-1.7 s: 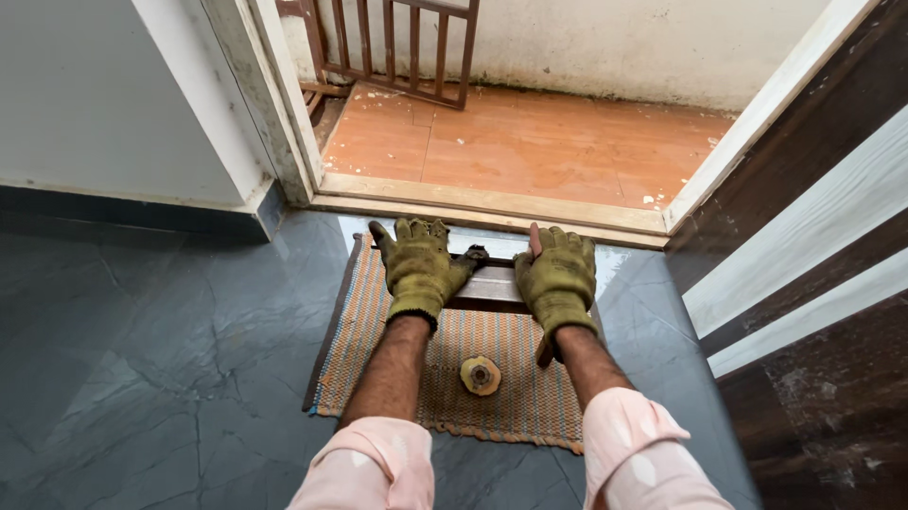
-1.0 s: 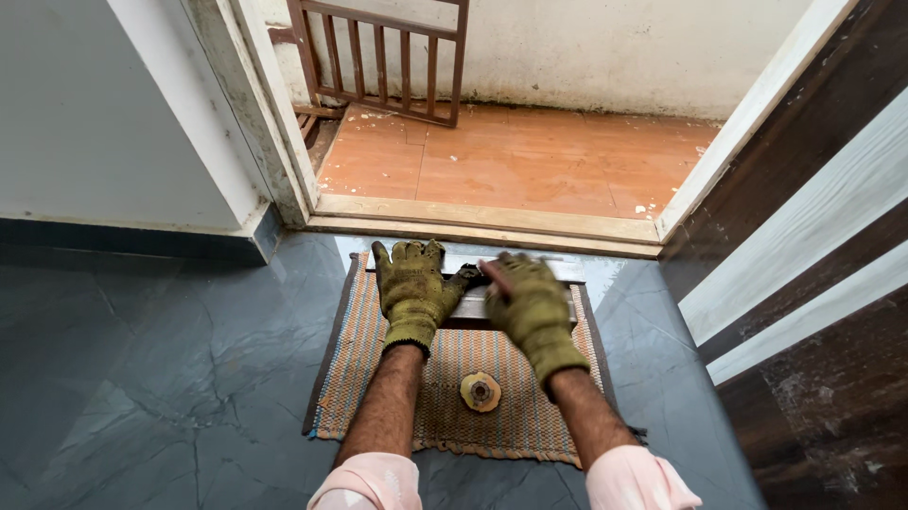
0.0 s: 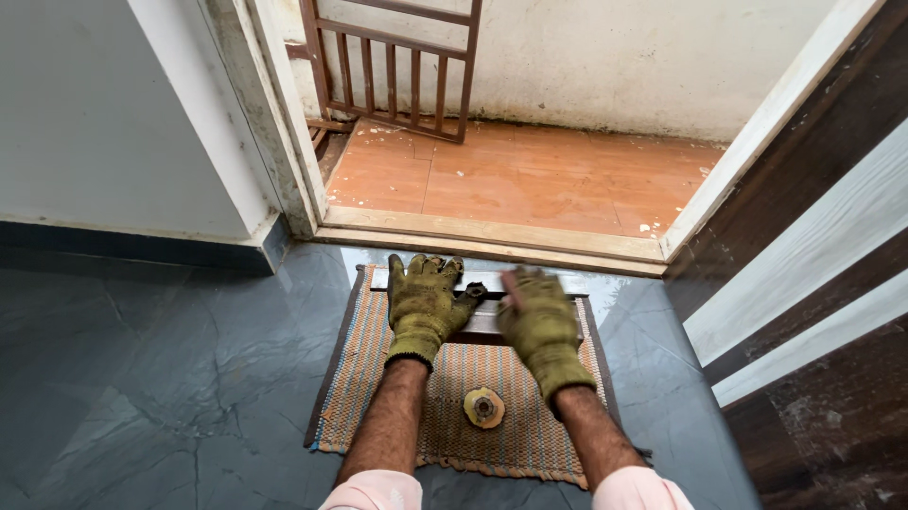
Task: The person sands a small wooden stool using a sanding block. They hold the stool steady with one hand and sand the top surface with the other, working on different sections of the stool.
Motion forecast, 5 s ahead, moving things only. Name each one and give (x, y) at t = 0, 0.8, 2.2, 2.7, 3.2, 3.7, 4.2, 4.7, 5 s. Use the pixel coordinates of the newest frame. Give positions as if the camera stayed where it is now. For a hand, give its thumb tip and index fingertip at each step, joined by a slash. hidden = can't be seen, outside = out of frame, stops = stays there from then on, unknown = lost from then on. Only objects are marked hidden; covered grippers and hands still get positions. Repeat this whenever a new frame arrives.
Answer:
reddish-brown sanding block: (512, 289) (472, 285) (558, 286) (549, 284) (558, 290) (506, 294) (481, 287) (479, 287) (551, 287)
left hand: (485, 294)/(455, 263) (456, 263)/(446, 248) (466, 293)/(445, 264) (467, 292)/(447, 264) (464, 289)/(447, 261) (465, 291)/(447, 259) (465, 296)/(446, 257) (465, 294)/(447, 259) (460, 287)/(447, 259)
right hand: (508, 303)/(511, 270) (475, 298)/(471, 271) (542, 302)/(547, 274) (539, 296)/(544, 264) (546, 302)/(544, 272) (503, 306)/(500, 278) (476, 299)/(478, 266) (475, 298)/(479, 266) (533, 296)/(543, 263)

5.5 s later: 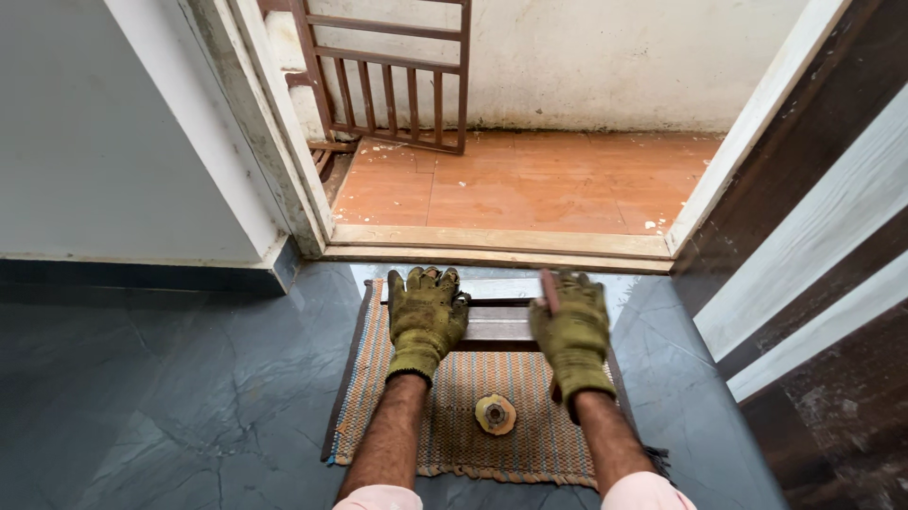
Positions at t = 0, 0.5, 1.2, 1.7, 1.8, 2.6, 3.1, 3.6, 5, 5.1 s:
reddish-brown sanding block: (550, 292) (507, 293) (508, 295) (510, 296) (511, 296) (497, 293) (472, 295) (474, 298) (542, 275) (558, 274)
right hand: (535, 300)/(539, 272) (493, 306)/(506, 269) (495, 310)/(504, 272) (497, 308)/(504, 270) (499, 308)/(508, 272) (490, 299)/(487, 268) (485, 305)/(470, 272) (479, 306)/(480, 282) (532, 284)/(526, 265) (545, 281)/(544, 255)

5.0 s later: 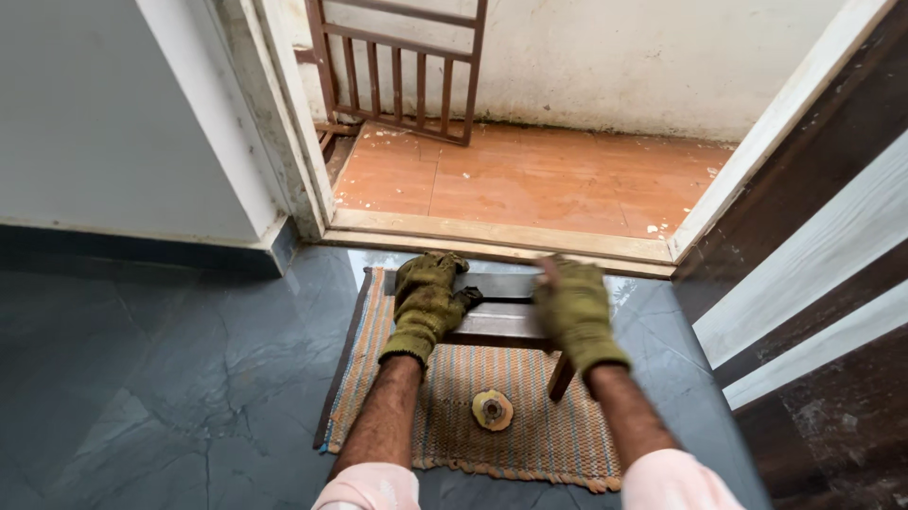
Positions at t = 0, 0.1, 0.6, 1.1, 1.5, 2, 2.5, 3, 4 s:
reddish-brown sanding block: (548, 273) (564, 272) (516, 274) (492, 277) (579, 275) (514, 277) (502, 281) (578, 281) (531, 277)
right hand: (537, 281)/(532, 262) (551, 279)/(551, 253) (512, 281)/(509, 258) (490, 283)/(494, 256) (567, 288)/(569, 251) (507, 285)/(511, 257) (487, 293)/(504, 257) (549, 291)/(576, 252) (525, 282)/(528, 259)

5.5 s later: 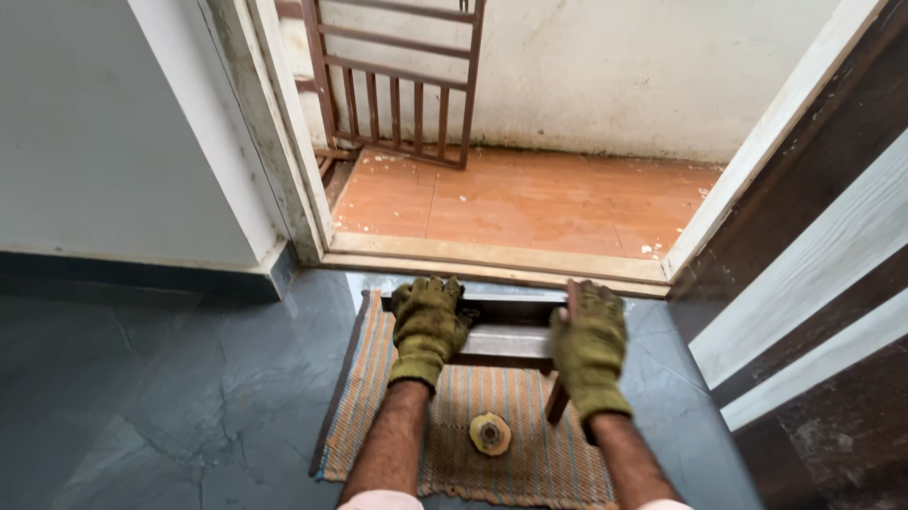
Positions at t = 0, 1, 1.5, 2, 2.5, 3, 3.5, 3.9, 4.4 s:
reddish-brown sanding block: (573, 300) (501, 299) (524, 299) (571, 300) (579, 296) (500, 295) (561, 301) (523, 296) (574, 302)
right hand: (555, 303)/(567, 277) (507, 309)/(505, 275) (521, 306)/(528, 274) (558, 306)/(566, 280) (566, 305)/(573, 273) (492, 301)/(505, 268) (552, 314)/(557, 275) (512, 301)/(526, 269) (555, 306)/(574, 281)

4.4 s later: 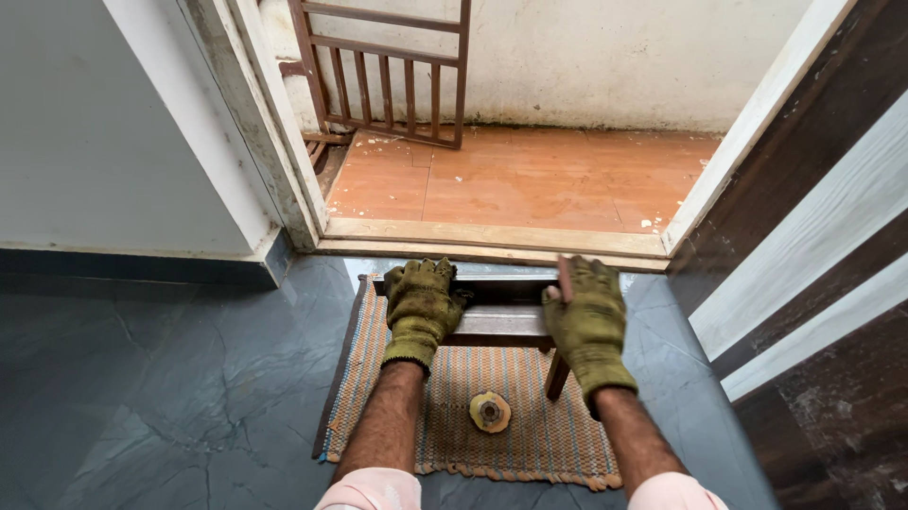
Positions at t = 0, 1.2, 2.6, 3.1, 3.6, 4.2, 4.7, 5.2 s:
reddish-brown sanding block: (566, 279) (563, 278) (559, 274) (568, 274) (509, 278) (508, 277) (492, 281) (505, 279)
right hand: (546, 284)/(565, 258) (543, 284)/(556, 251) (537, 281)/(549, 253) (548, 288)/(555, 255) (496, 293)/(509, 254) (494, 294)/(507, 254) (482, 296)/(496, 255) (493, 292)/(506, 251)

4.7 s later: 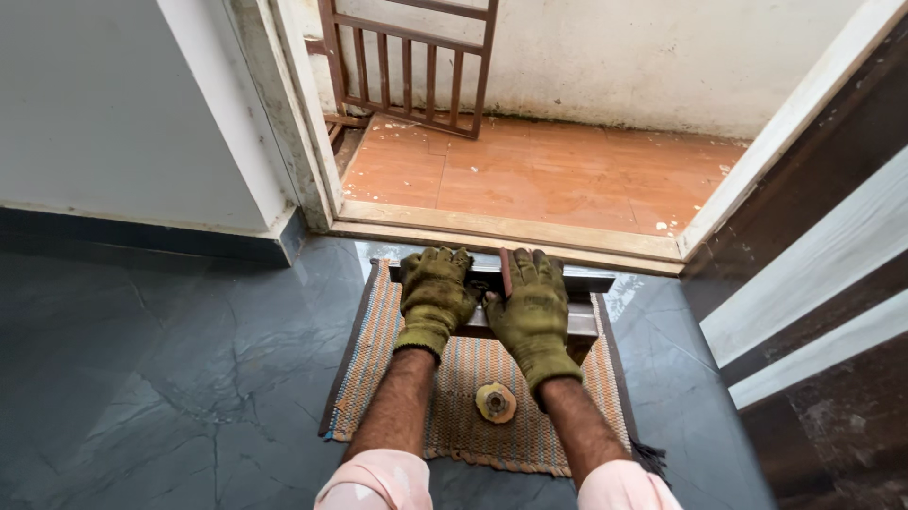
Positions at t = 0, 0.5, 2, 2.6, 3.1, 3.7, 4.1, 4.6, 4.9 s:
reddish-brown sanding block: (508, 272) (521, 271) (587, 270) (586, 272) (576, 271) (590, 272) (522, 271) (501, 266) (583, 270)
right hand: (496, 287)/(513, 246) (508, 283)/(524, 243) (562, 281)/(584, 242) (560, 285)/(583, 242) (547, 288)/(569, 251) (563, 288)/(585, 243) (509, 292)/(527, 248) (491, 288)/(513, 246) (557, 284)/(576, 243)

